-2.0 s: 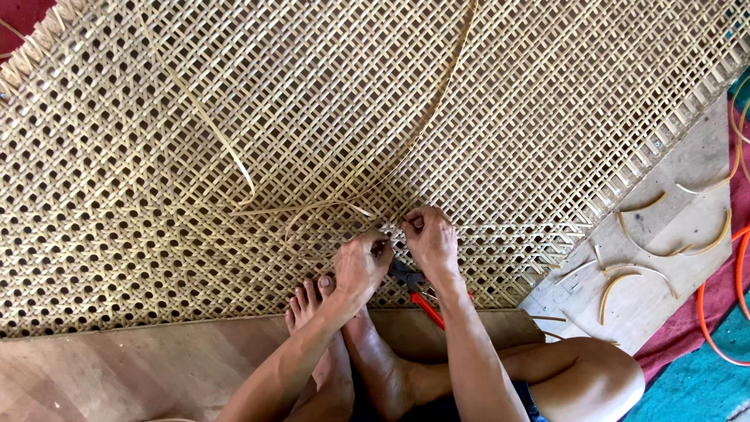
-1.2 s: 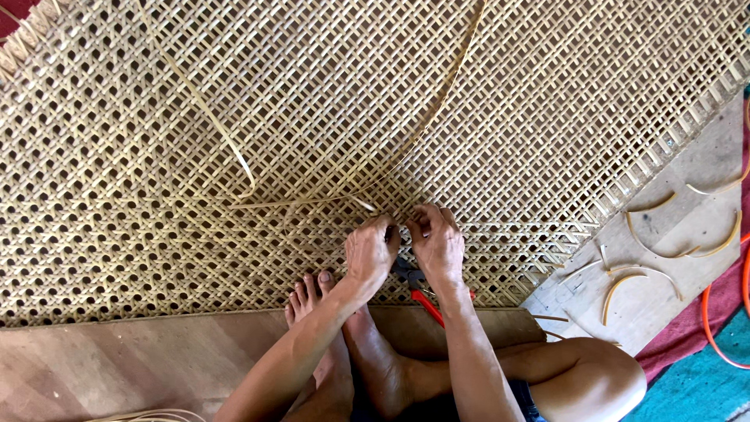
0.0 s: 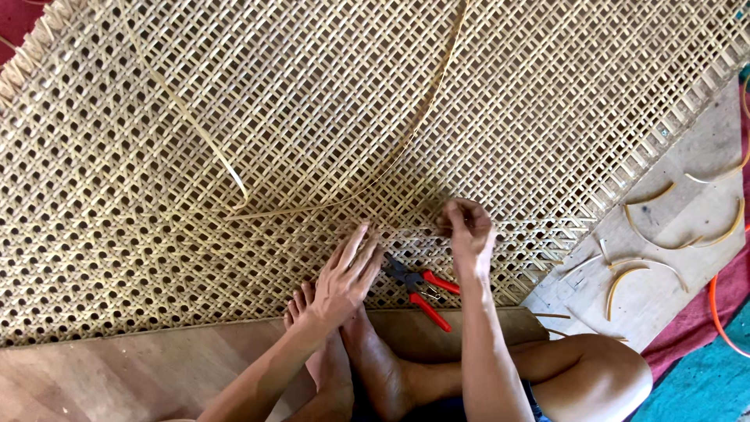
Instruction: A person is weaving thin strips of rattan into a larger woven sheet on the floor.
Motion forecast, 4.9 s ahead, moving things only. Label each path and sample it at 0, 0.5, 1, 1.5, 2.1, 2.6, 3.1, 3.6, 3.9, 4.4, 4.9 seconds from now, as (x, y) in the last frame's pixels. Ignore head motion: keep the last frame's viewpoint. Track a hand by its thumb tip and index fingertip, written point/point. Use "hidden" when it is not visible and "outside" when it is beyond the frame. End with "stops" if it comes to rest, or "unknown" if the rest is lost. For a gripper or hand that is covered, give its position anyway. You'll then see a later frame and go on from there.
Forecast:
long thin rattan weaving strip: (410, 231) (355, 240) (478, 214) (485, 220) (552, 264) (423, 279) (461, 350) (437, 248) (415, 229) (410, 228) (417, 215)
left hand: (369, 259)/(384, 247) (315, 276)/(315, 275) (381, 220)/(385, 211) (368, 228)/(378, 215) (278, 263)/(292, 237) (359, 360)/(384, 316) (403, 314)/(376, 340) (431, 259)/(431, 253) (432, 251)/(433, 246) (416, 260)/(417, 252) (425, 241)/(430, 237)
right hand: (449, 206)/(448, 204) (425, 210)/(419, 208) (567, 211)/(562, 205) (568, 219)/(550, 220) outside outside (691, 396)/(684, 393) (451, 250)/(450, 241) (446, 227)/(450, 224) (427, 223)/(430, 218) (439, 224)/(438, 218)

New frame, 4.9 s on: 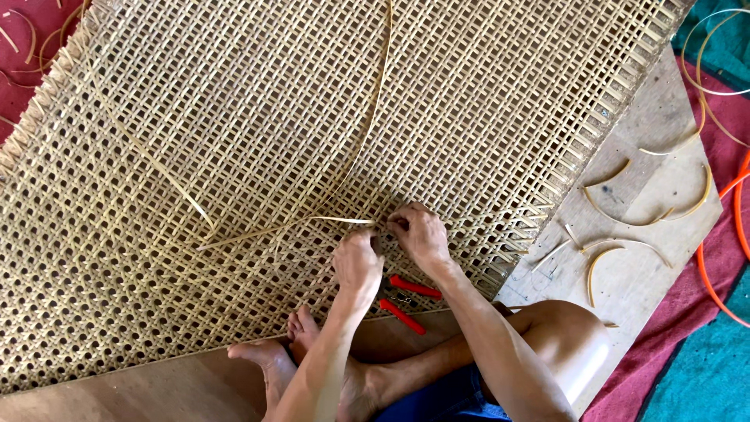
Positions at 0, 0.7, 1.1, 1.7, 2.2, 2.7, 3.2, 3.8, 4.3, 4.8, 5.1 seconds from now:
long thin rattan weaving strip: (366, 223) (369, 219) (419, 211) (379, 226) (389, 225) (390, 220) (416, 220) (413, 224) (421, 212) (405, 223) (421, 198)
left hand: (374, 246)/(379, 242) (378, 250)/(378, 234) (408, 228)/(410, 216) (389, 245)/(393, 241) (391, 240)/(381, 227) (349, 266)/(350, 254) (415, 234)/(418, 228) (408, 234)/(416, 231) (415, 221)/(417, 207) (370, 250)/(383, 229) (354, 248)/(358, 229)
right hand: (390, 229)/(389, 223) (392, 222)/(395, 218) (426, 207)/(429, 204) (398, 225)/(405, 215) (419, 214)/(419, 212) (433, 210)/(428, 206) (436, 211)/(434, 211) (422, 216)/(425, 208) (437, 210)/(434, 207) (462, 197)/(463, 184) (438, 204)/(434, 200)

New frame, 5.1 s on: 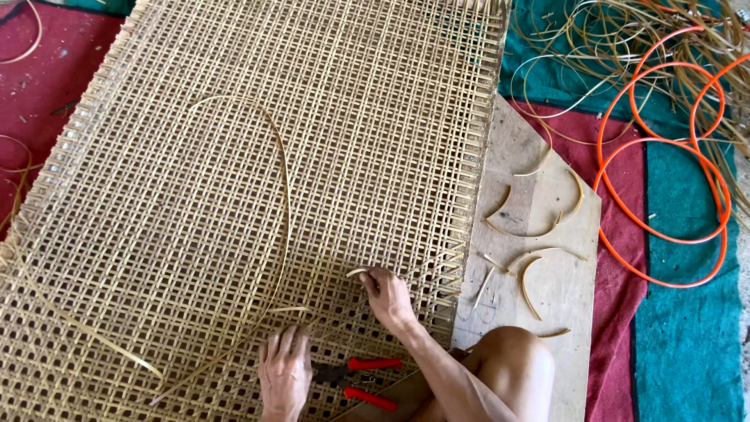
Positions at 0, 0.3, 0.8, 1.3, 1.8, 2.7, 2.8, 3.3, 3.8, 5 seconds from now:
long thin rattan weaving strip: (352, 277) (365, 305) (352, 274) (411, 266) (423, 264) (298, 322) (320, 324) (372, 271) (372, 298) (393, 277)
left hand: (306, 344)/(303, 325) (310, 328)/(309, 320) (312, 326)/(312, 311) (319, 319)/(318, 306) (373, 301)/(374, 317) (205, 326)/(231, 312) (273, 289)/(298, 287) (369, 278)/(369, 274) (371, 310)/(371, 305) (392, 285)/(391, 280)
right hand: (366, 277)/(364, 275) (417, 252)/(405, 241) (384, 264)/(375, 265) (487, 214)/(476, 206) (488, 202)/(484, 199) (351, 349)/(341, 303) (354, 345)/(339, 309) (377, 268)/(376, 267) (377, 286)/(383, 286) (398, 260)/(396, 261)

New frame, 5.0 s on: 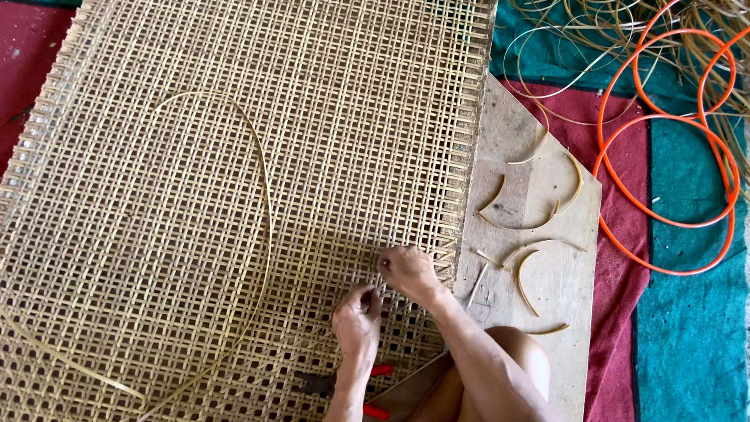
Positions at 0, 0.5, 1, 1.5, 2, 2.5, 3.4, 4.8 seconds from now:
long thin rattan weaving strip: (377, 282) (374, 287) (372, 290) (370, 290) (374, 285) (376, 276) (451, 238) (386, 288)
left hand: (376, 291)/(375, 287) (371, 306)/(374, 302) (369, 303)/(371, 299) (371, 306)/(372, 303) (368, 290)/(373, 289) (356, 327)/(350, 321) (373, 280)/(371, 272) (384, 309)/(388, 305)
right hand: (382, 264)/(381, 264) (377, 272)/(377, 254) (376, 277)/(380, 273) (373, 281)/(380, 271) (378, 273)/(381, 272) (399, 239)/(401, 237) (566, 187)/(562, 189) (395, 271)/(396, 268)

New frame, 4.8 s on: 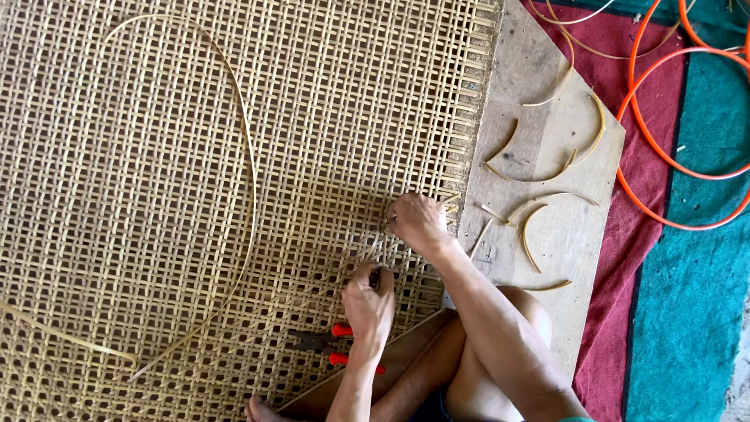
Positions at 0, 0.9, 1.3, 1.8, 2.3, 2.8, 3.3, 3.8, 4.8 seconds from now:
long thin rattan weaving strip: (383, 247) (435, 196) (402, 226) (401, 224) (414, 202) (407, 217) (484, 180) (430, 213) (422, 224)
left hand: (381, 271)/(386, 266) (417, 213)/(420, 195) (400, 242)/(404, 236) (395, 237)/(400, 233) (403, 228)/(405, 223) (383, 250)/(377, 252) (402, 220)/(401, 209) (419, 234)/(420, 236) (429, 246)/(425, 245)
right hand: (393, 228)/(394, 224) (443, 191)/(448, 187) (412, 210)/(413, 213) (410, 214)/(409, 212) (430, 180)/(433, 176) (434, 178)/(436, 179) (592, 138)/(595, 149) (445, 185)/(447, 182) (425, 200)/(428, 197)

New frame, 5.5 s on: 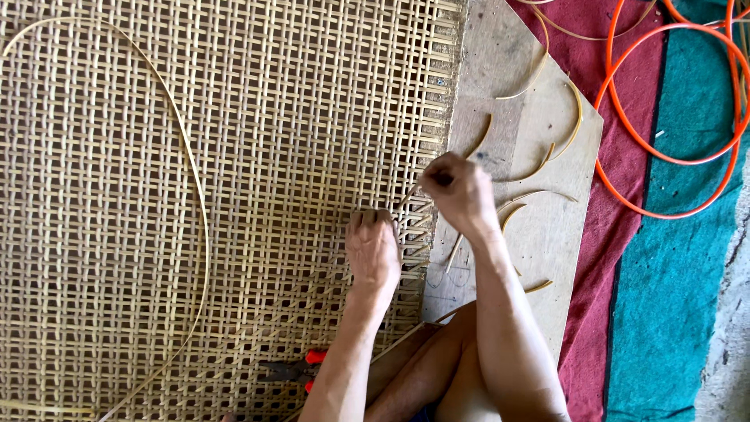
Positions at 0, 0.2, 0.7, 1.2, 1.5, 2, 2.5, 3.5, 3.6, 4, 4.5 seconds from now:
red-handled cutting pliers: (309, 370) (309, 370) (309, 370) (309, 370) (309, 370) (309, 370) (309, 370) (323, 375) (329, 354) (470, 221) (435, 220)
long thin rattan weaving strip: (405, 200) (443, 176) (431, 208) (420, 226) (412, 219) (417, 194) (475, 169) (446, 240) (446, 240) (446, 240) hidden
left hand: (386, 224)/(389, 225) (385, 221)/(388, 214) (427, 231)/(426, 232) (425, 247)/(428, 250) (413, 241)/(416, 245) (405, 208)/(409, 208) (392, 232)/(392, 220) (206, 401)/(213, 397) (224, 409)/(223, 409) (238, 416)/(231, 404) (227, 411)/(224, 416)
right hand: (423, 179)/(425, 175) (507, 142)/(506, 139) (449, 172)/(449, 167) (417, 209)/(421, 198) (424, 205)/(423, 195) (425, 187)/(425, 181) (564, 131)/(568, 134) (324, 385)/(295, 362) (338, 366)/(317, 334) (452, 222)/(471, 226) (413, 223)/(438, 223)

